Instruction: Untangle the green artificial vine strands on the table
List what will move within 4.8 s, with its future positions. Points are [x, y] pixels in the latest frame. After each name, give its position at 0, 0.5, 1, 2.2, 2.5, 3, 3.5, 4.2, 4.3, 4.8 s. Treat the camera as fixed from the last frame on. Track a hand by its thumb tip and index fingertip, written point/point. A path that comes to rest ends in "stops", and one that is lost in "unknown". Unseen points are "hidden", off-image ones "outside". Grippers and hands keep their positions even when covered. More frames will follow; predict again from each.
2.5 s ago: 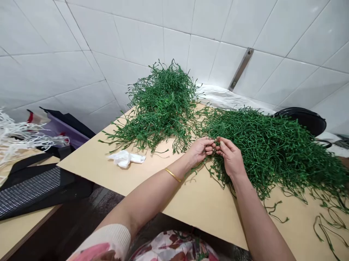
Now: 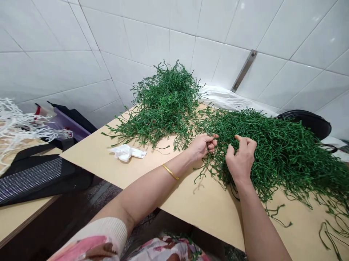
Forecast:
left hand: [216, 138]/[217, 137] [221, 145]/[215, 146] [223, 146]/[217, 148] [221, 146]/[214, 147] [223, 148]/[217, 150] [221, 146]/[214, 147] [217, 142]/[213, 142] [222, 150]/[215, 148] [224, 148]/[217, 148] [223, 147]/[215, 147]
right hand: [232, 146]/[235, 136] [219, 144]/[217, 144] [222, 145]/[220, 147] [224, 145]/[223, 145] [222, 145]/[223, 147] [224, 146]/[223, 149] [224, 148]/[226, 142] [220, 147]/[222, 148] [222, 146]/[224, 147] [222, 147]/[221, 145]

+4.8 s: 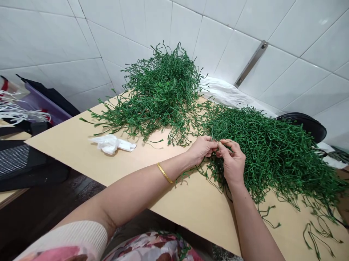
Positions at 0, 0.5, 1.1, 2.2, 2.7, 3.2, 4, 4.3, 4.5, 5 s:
left hand: [222, 145]/[213, 145] [225, 147]/[213, 145] [216, 139]/[214, 141] [223, 143]/[218, 151] [223, 141]/[220, 141] [220, 144]/[214, 144] [225, 148]/[220, 149] [220, 143]/[216, 145] [219, 142]/[215, 142] [216, 140]/[212, 137]
right hand: [221, 146]/[220, 143] [222, 148]/[220, 147] [215, 144]/[216, 151] [228, 143]/[224, 141] [230, 142]/[224, 141] [224, 147]/[220, 142] [224, 148]/[222, 144] [222, 148]/[221, 148] [230, 146]/[225, 146] [233, 147]/[230, 143]

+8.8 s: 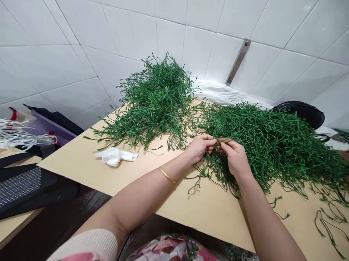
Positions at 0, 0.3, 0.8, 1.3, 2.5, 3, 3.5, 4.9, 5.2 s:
small bunch of green vine strands: [208, 154] [210, 156] [208, 156] [209, 155] [210, 159] stops
right hand: [220, 142]/[218, 140] [219, 144]/[219, 142] [221, 143]/[222, 144] [228, 141]/[229, 142] [223, 143]/[223, 141] [222, 142]/[224, 144] stops

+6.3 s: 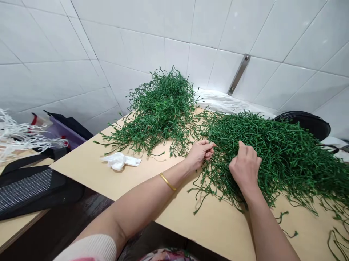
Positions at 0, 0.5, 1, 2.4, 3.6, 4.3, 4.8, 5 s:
small bunch of green vine strands: [206, 164] [209, 164] [211, 163] [214, 167] [210, 167] [212, 166] [214, 166] [215, 166]
left hand: [216, 144]/[213, 147] [217, 145]/[217, 148] [221, 146]/[221, 149] [224, 151]/[219, 154] [218, 152]/[214, 148] [219, 152]/[218, 149] [224, 154]/[221, 152] [225, 155]/[222, 153]
right hand: [238, 156]/[238, 143] [219, 157]/[215, 152] [222, 153]/[215, 151] [225, 149]/[220, 150] [220, 153]/[219, 148] [219, 152]/[215, 155] [224, 151]/[221, 154] [224, 151]/[221, 147]

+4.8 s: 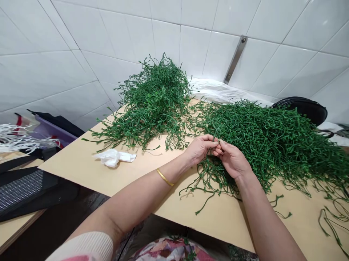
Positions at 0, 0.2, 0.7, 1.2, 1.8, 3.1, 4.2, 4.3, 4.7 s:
left hand: [220, 144]/[216, 143] [221, 146]/[218, 143] [218, 141]/[217, 141] [219, 144]/[214, 144] [219, 144]/[211, 142] [217, 143]/[213, 140] [219, 145]/[216, 147] [218, 143]/[215, 146] [213, 140]/[210, 142]
right hand: [219, 141]/[217, 145] [219, 141]/[217, 138] [220, 140]/[216, 148] [219, 140]/[214, 146] [217, 142]/[220, 145] [219, 141]/[222, 143] [219, 141]/[222, 148] [218, 143]/[221, 150] [225, 144]/[222, 138]

